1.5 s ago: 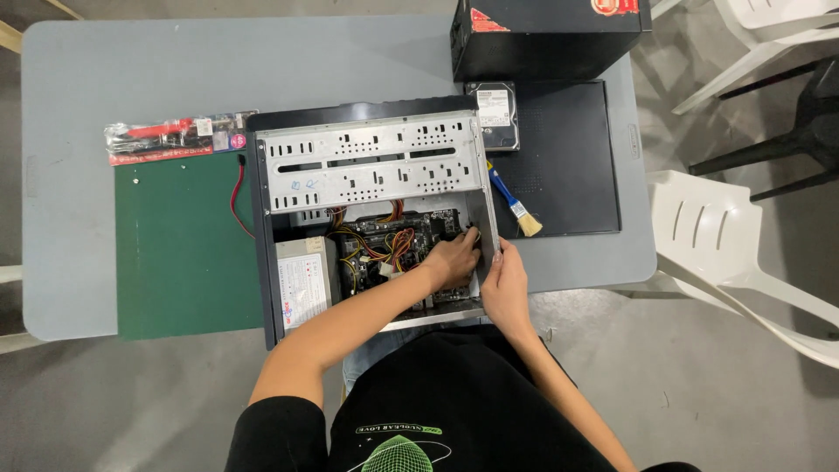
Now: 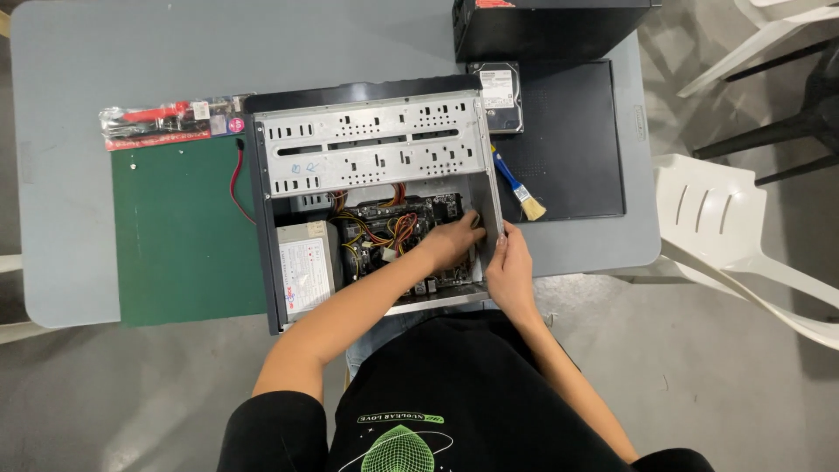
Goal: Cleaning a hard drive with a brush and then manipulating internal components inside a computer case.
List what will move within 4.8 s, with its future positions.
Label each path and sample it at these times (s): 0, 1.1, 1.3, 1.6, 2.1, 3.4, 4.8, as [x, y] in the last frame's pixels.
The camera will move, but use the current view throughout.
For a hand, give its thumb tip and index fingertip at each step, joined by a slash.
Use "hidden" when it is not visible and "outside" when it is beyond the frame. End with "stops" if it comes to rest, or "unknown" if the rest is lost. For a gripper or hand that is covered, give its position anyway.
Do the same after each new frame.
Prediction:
thin gray and white connector wires: [476, 226] [472, 229] [473, 229] [475, 229] [477, 228] [458, 236] [458, 236]
left hand: [460, 249]/[482, 234] [468, 273]/[467, 270] [468, 269]/[467, 266] [471, 270]/[469, 265] [469, 271]/[470, 265] [362, 221]/[366, 215] [376, 238]/[375, 224]
right hand: [503, 236]/[500, 222] [499, 239]/[499, 229] [489, 234]/[499, 231] [499, 239]/[501, 231] [501, 241]/[503, 231] [396, 212]/[393, 220] [402, 208]/[397, 208]

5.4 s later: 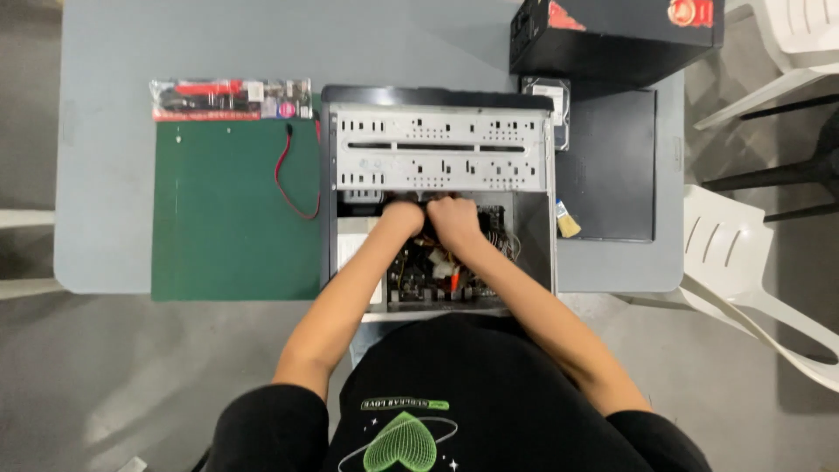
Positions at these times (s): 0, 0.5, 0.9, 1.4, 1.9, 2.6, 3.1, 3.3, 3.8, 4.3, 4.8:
bundle of multicolored power cables: [431, 239] [441, 248] [432, 247] [447, 247] [448, 252] [448, 251] [447, 249] stops
left hand: [417, 241]/[416, 227] [412, 229]/[412, 218] [411, 226]/[411, 222] [416, 226]/[411, 225] [420, 223]/[414, 230] [420, 226]/[414, 231] [420, 228]/[413, 229] [421, 227]/[416, 229] [420, 226]/[413, 231] [420, 232]/[419, 233] [446, 213]/[425, 242]
right hand: [442, 214]/[439, 221] [457, 210]/[457, 209] [425, 228]/[427, 221] [421, 294]/[421, 290] [423, 300]/[423, 301] [413, 293]/[416, 300] [414, 296]/[418, 298] [416, 295]/[419, 301] [418, 300]/[424, 306] [408, 300]/[419, 294] [458, 263]/[482, 261]

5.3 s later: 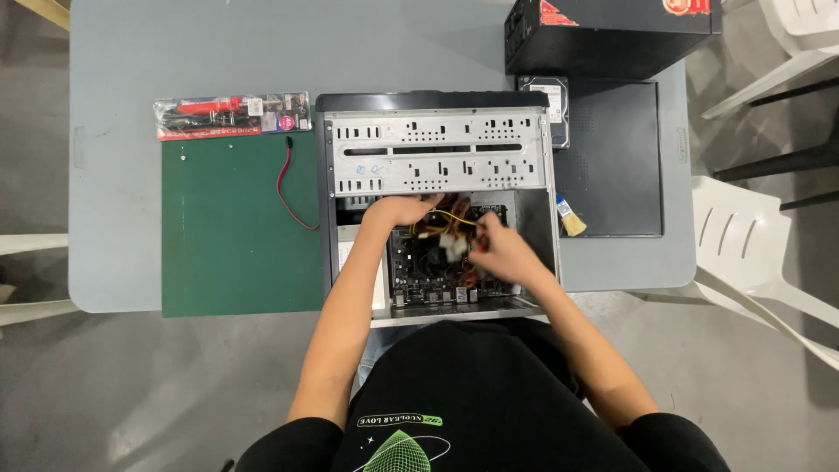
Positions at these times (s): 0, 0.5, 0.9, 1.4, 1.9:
bundle of multicolored power cables: [451, 226] [450, 211] [453, 212] stops
thin gray and white connector wires: [511, 229] [509, 208] [510, 207] [511, 217] [511, 217]
left hand: [429, 202]/[429, 199] [441, 196]/[432, 192] [434, 206]/[425, 205] [428, 213]/[429, 204] [431, 211]/[426, 219]
right hand: [461, 262]/[476, 238] [465, 226]/[474, 202] [475, 222]/[481, 203] [466, 231]/[474, 228] [457, 288]/[468, 283]

